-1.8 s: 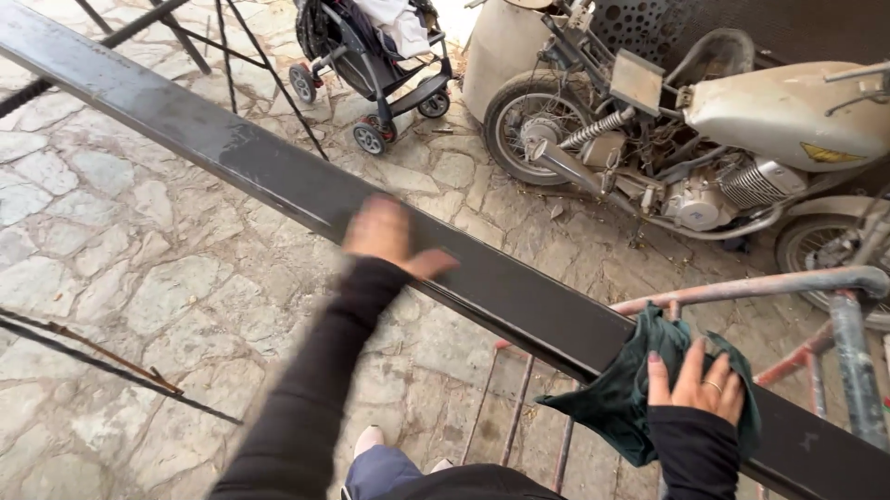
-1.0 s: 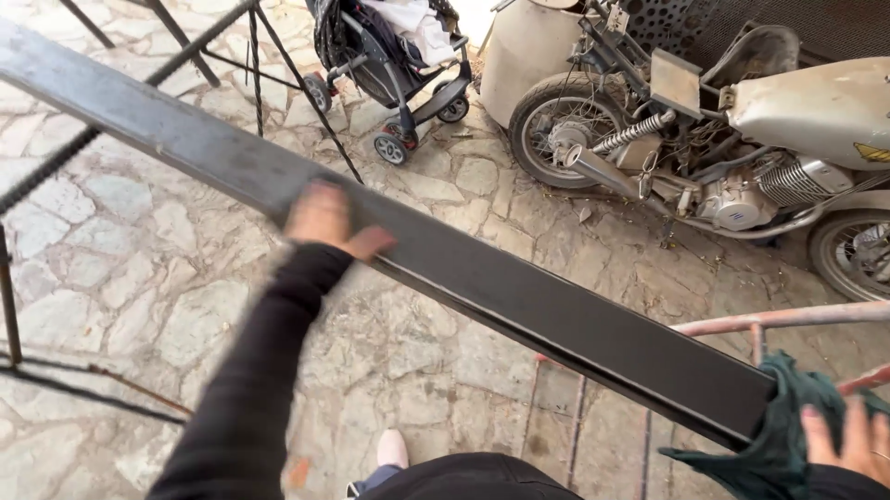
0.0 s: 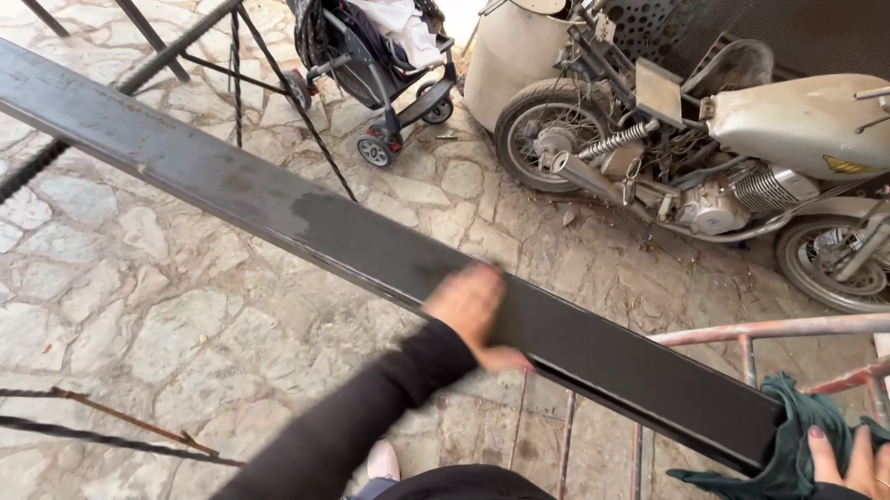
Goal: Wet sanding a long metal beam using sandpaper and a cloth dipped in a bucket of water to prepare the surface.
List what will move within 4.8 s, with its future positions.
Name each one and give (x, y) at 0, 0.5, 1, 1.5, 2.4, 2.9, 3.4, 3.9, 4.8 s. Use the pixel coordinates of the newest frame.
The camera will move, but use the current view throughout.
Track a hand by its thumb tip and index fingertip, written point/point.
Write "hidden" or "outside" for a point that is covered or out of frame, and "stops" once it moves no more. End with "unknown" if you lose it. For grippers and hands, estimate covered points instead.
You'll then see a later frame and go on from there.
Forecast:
dark sandpaper sheet: (476, 306) (416, 266) (378, 254) (462, 281) (603, 365) (568, 340) (590, 366) (578, 347) (574, 323)
left hand: (505, 342)/(487, 274) (455, 266)/(420, 238) (441, 250)/(387, 226) (529, 308)/(464, 257) (675, 431)/(605, 326) (610, 410)/(577, 305) (649, 441)/(604, 328) (633, 417)/(583, 311) (648, 373)/(583, 290)

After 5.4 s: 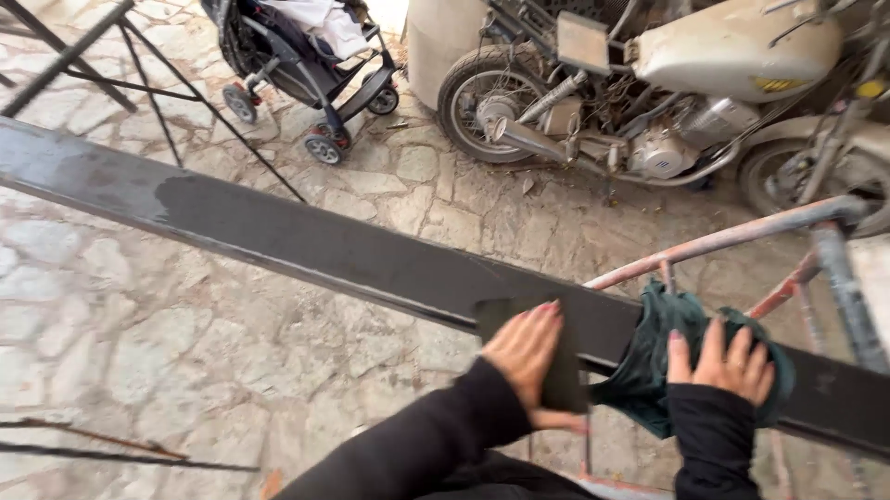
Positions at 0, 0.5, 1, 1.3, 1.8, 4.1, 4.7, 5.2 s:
dark sandpaper sheet: (535, 347) (509, 347) (482, 320) (574, 337) (557, 289) (428, 271) (371, 258) (465, 289)
left hand: (565, 410)/(539, 304) (543, 411)/(519, 304) (528, 379)/(494, 285) (608, 402)/(578, 300) (602, 362)/(579, 263) (480, 284)/(411, 230) (455, 288)/(387, 220) (510, 326)/(451, 239)

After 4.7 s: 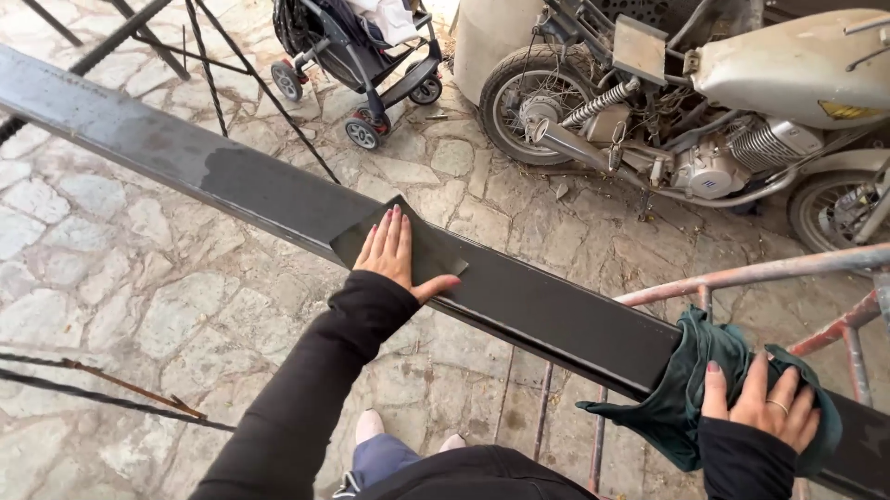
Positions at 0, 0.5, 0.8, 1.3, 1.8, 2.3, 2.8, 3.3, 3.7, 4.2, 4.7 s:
dark sandpaper sheet: (399, 250) (490, 293) (453, 267) (456, 277) (461, 278) (434, 261) (478, 298) (442, 261) (472, 282) (453, 265) (521, 308)
left hand: (480, 290)/(418, 214) (532, 337)/(481, 241) (506, 316)/(452, 226) (504, 333)/(468, 243) (510, 339)/(465, 241) (498, 326)/(456, 231) (517, 355)/(488, 251) (502, 323)/(463, 229) (517, 343)/(479, 239) (513, 330)/(477, 232) (557, 380)/(530, 268)

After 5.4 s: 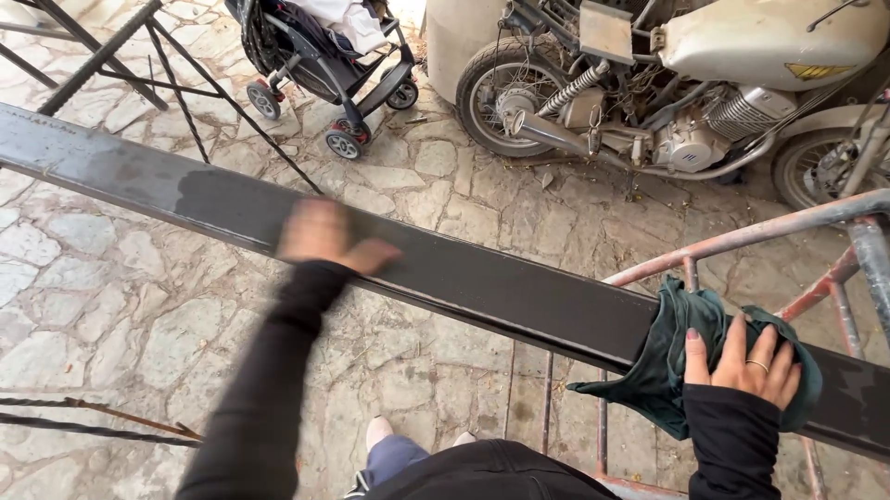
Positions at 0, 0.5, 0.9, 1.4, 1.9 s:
dark sandpaper sheet: (331, 239) (357, 239) (349, 247) (149, 192) (152, 190)
dark green cloth: (699, 356) (706, 356) (709, 357) (710, 353) (372, 238)
left hand: (409, 258)/(338, 199) (445, 260)/(365, 197) (407, 264)/(339, 207) (197, 186)/(138, 165) (197, 201)/(152, 164)
right hand: (693, 339)/(741, 322) (699, 339)/(751, 321) (708, 338)/(761, 321) (702, 327)/(768, 326) (327, 244)/(355, 192)

